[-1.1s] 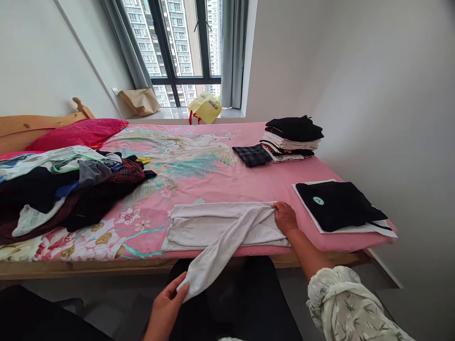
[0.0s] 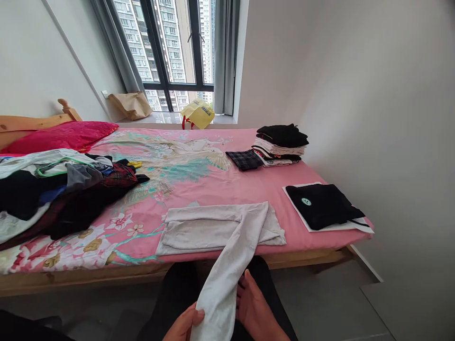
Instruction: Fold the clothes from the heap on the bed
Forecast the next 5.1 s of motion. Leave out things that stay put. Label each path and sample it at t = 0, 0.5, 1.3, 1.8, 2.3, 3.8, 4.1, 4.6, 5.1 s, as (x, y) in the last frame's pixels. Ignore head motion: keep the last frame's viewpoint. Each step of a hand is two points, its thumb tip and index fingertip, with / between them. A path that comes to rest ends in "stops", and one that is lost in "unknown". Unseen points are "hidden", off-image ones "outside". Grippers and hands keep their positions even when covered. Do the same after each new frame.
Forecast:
light grey long-sleeved top: (223, 235) (223, 238) (223, 237) (224, 234) (224, 228) (228, 220) (228, 219) (228, 219) (225, 231)
right hand: (247, 271)/(233, 274) (229, 300)/(223, 292) (225, 307)/(219, 303) (228, 309)/(222, 299) (226, 301)/(220, 289) (247, 257)/(246, 255) (240, 266)/(235, 257) (237, 283)/(231, 274) (246, 275)/(241, 266)

